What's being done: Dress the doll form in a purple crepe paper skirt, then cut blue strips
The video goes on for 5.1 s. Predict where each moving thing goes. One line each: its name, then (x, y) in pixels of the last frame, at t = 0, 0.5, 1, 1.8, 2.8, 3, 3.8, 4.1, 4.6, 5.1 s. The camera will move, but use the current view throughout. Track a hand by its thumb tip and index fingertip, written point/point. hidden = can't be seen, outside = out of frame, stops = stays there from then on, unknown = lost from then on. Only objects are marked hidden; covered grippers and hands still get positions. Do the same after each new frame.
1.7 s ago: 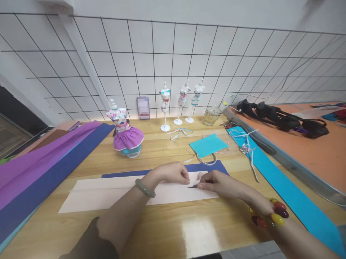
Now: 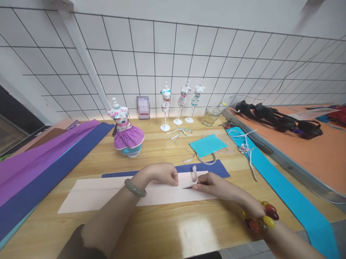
pale pink crepe paper sheet: (146, 193) (146, 192) (146, 192) (143, 193) (141, 192) (141, 192) (142, 192) (145, 193) (150, 202) (149, 196)
small thread snips: (191, 187) (185, 186) (184, 187) (182, 187) (174, 189) (174, 188) (210, 190) (213, 189) (208, 198) (192, 190)
left hand: (177, 186)/(178, 187) (176, 185)/(178, 186) (176, 185)/(178, 186) (173, 187)/(175, 186) (169, 185)/(171, 186) (169, 186)/(171, 186) (166, 188)/(168, 187) (159, 193)/(161, 188) (170, 195)/(169, 195) (169, 189)/(169, 190)
right hand: (193, 187)/(203, 193) (186, 186)/(197, 192) (185, 187)/(198, 191) (182, 187)/(196, 191) (175, 188)/(188, 192) (174, 188)/(187, 192) (206, 194)/(206, 186) (213, 192)/(210, 187) (209, 202)/(208, 201) (192, 193)/(193, 192)

